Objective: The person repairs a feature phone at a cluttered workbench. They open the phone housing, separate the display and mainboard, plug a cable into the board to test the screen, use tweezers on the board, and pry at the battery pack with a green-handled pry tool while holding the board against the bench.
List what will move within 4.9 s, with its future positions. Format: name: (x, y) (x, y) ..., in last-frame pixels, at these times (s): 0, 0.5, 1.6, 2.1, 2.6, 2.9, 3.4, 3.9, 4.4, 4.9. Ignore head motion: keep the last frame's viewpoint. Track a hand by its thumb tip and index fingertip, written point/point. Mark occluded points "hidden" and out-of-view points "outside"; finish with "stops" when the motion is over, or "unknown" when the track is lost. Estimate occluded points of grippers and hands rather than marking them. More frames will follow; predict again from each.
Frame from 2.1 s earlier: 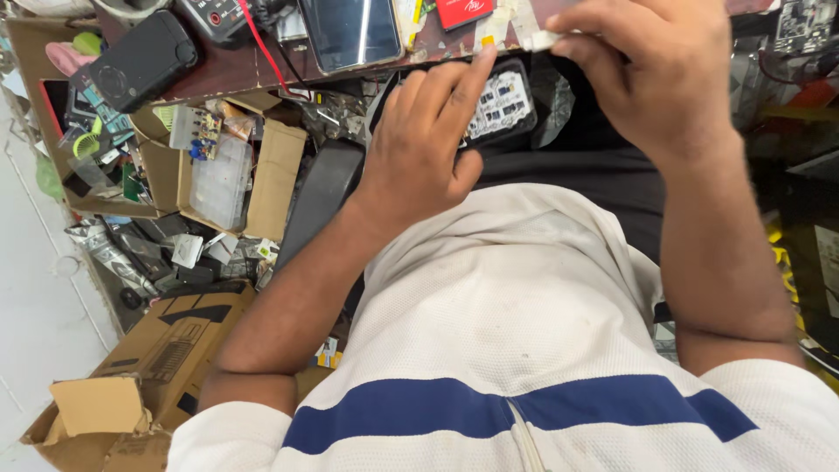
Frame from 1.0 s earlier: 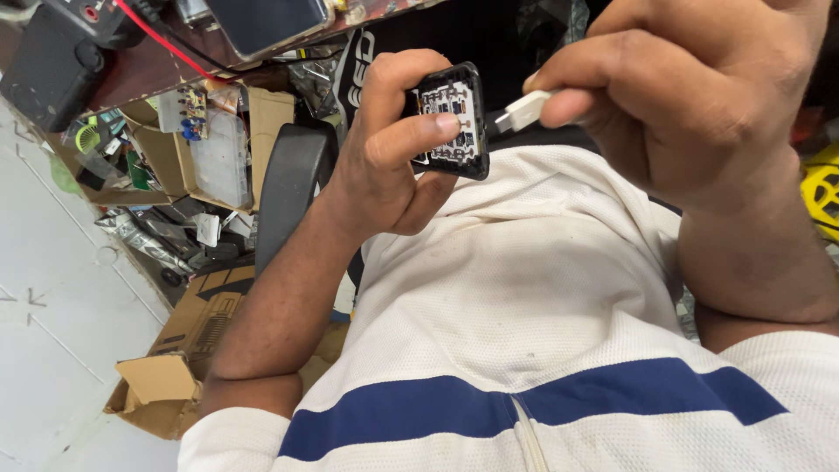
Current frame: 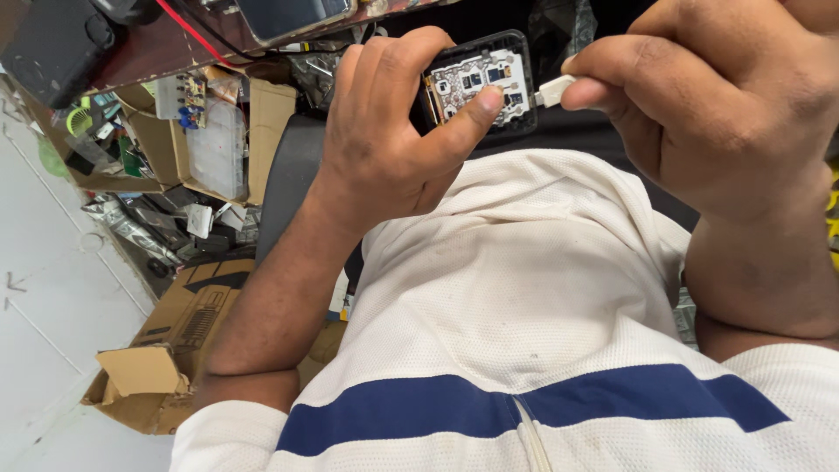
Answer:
opened black feature phone: (448, 94) (444, 111) (420, 107) (413, 110) (417, 98) (405, 73) (443, 76) (453, 82) (504, 72) (492, 73)
white charging cable: (556, 90) (556, 95) (540, 87) (573, 74) (621, 29) outside (596, 11) (599, 22) (656, 65) (644, 77)
left hand: (466, 117)/(499, 100) (458, 139)/(489, 109) (435, 153)/(362, 95) (446, 154)/(360, 111) (448, 141)/(371, 90) (443, 117)/(350, 60) (432, 118)/(350, 80) (446, 130)/(363, 90) (438, 138)/(395, 65) (430, 136)/(400, 69)

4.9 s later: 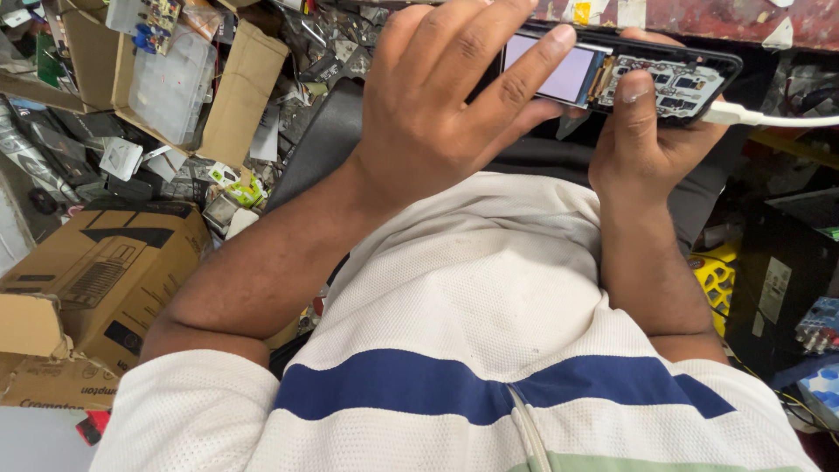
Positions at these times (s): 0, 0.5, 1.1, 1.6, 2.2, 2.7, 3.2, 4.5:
opened black feature phone: (611, 75) (603, 58) (586, 63) (592, 63) (592, 71) (605, 69) (607, 75) (615, 71)
white charging cable: (776, 121) (765, 106) (743, 92) (740, 96) (730, 101) (736, 97) (737, 101) (737, 91)
left hand: (527, 119)/(561, 36) (533, 84)/(574, 22) (520, 92)/(551, 33) (501, 78)/(571, 40) (544, 107)/(591, 81) (540, 91)/(594, 71) (548, 113)/(589, 101) (553, 114)/(597, 105)
right hand: (638, 76)/(658, 43) (625, 62)/(636, 35) (598, 65)/(610, 36) (608, 67)/(611, 45) (606, 76)/(618, 63) (626, 73)/(642, 54) (605, 87)/(635, 64) (615, 90)/(657, 53)

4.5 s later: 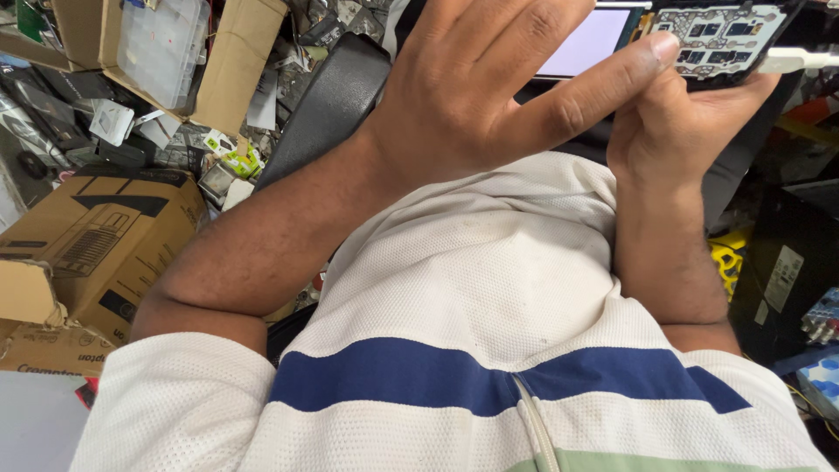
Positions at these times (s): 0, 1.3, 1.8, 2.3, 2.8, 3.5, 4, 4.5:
opened black feature phone: (658, 34) (653, 58) (656, 58) (667, 54) (589, 68) (602, 92) (597, 94) (576, 36)
white charging cable: (805, 60) (826, 79) outside hidden (797, 9) (820, 23) outside outside
left hand: (583, 83)/(641, 71) (586, 88)/(658, 97) (581, 96)/(650, 91) (589, 122)/(648, 62) (594, 88)/(598, 32) (605, 101)/(589, 90) (601, 102)/(588, 88) (595, 135)/outside
right hand: (652, 58)/(704, 16) (679, 64)/(679, 33) (677, 55)/(689, 21) (681, 53)/(691, 19) (719, 37)/(687, 25) (783, 26)/(728, 43) outside unknown

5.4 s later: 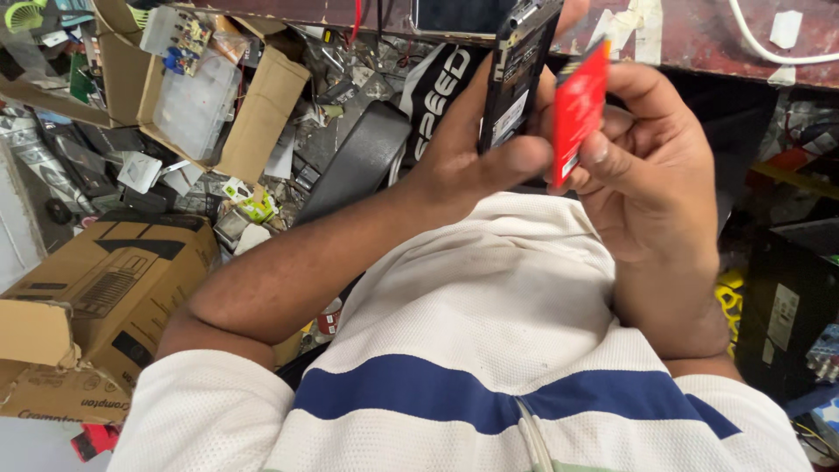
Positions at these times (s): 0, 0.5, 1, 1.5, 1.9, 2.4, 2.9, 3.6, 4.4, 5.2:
opened black feature phone: (518, 76) (542, 68) (559, 116) (579, 155) (583, 124) (590, 99) (593, 108) (600, 88) (569, 328) (576, 332)
red phone battery: (579, 113) (542, 116) hidden hidden hidden hidden hidden hidden hidden hidden
left hand: (530, 156)/(556, 43) (504, 145)/(569, 44) (573, 178)/(566, 68) (532, 130)/(600, 83) (552, 184)/(609, 95) (566, 121)/(559, 79) (566, 125)/(567, 100) (581, 112)/(587, 87) (562, 364)/(575, 337) (555, 350)/(577, 320)
right hand: (605, 136)/(595, 93) (558, 150)/(566, 101) (568, 159)/(564, 117) (601, 157)/(605, 126) (610, 127)/(622, 92) (597, 133)/(594, 99) (604, 141)/(595, 108) (602, 135)/(601, 98) (573, 339)/(580, 309) (572, 352)/(579, 328)

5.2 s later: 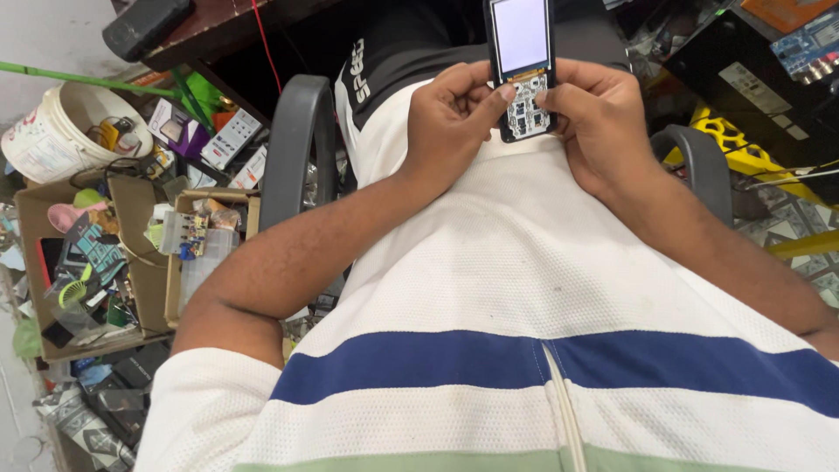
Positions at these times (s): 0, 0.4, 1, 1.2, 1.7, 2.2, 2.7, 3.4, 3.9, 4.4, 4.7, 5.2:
opened black feature phone: (523, 66) (519, 62) (539, 82) (551, 79) (560, 92) (588, 169) (579, 180) (526, 93) stops
left hand: (518, 85)/(516, 61) (516, 78)/(511, 43) (515, 92)/(516, 51) (511, 101)/(532, 93) (502, 127)/(514, 125) (501, 174)/(528, 177) (512, 183)/(528, 185) (516, 88)/(500, 76) (516, 85)/(500, 79) (503, 72)/(495, 71) (502, 71)/(500, 69) (498, 68)/(500, 62)
right hand: (544, 96)/(527, 70) (537, 96)/(525, 68) (537, 97)/(540, 63) (543, 97)/(546, 63) (550, 118)/(561, 91) (549, 164)/(582, 130) (547, 183)/(576, 134) (543, 125)/(540, 86) stops

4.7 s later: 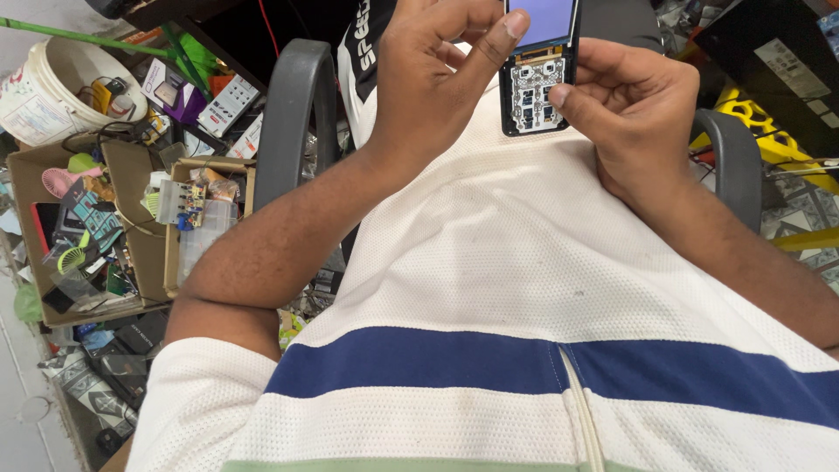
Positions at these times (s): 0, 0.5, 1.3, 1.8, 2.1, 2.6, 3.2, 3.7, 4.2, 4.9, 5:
opened black feature phone: (539, 50) (538, 50) (538, 50) (536, 51) (541, 62) (550, 92) (554, 94) stops
left hand: (515, 25)/(514, 24) (511, 22)/(514, 15) (504, 17)/(513, 19) (502, 21)/(509, 14) (514, 33)/(521, 21) (539, 68)/(542, 54) (544, 70)/(545, 44) (542, 76)/(533, 76) (545, 70)/(539, 61) (543, 75)/(535, 69) (542, 73)/(534, 67)
right hand: (555, 89)/(557, 43) (556, 88)/(557, 44) (556, 89)/(557, 44) (554, 89)/(555, 45) (566, 81)/(579, 21) (580, 76)/(589, 73) (585, 79)/(589, 79) (579, 95)/(584, 91) (587, 81)/(585, 82) (581, 87)/(587, 93) (584, 87)/(588, 92)

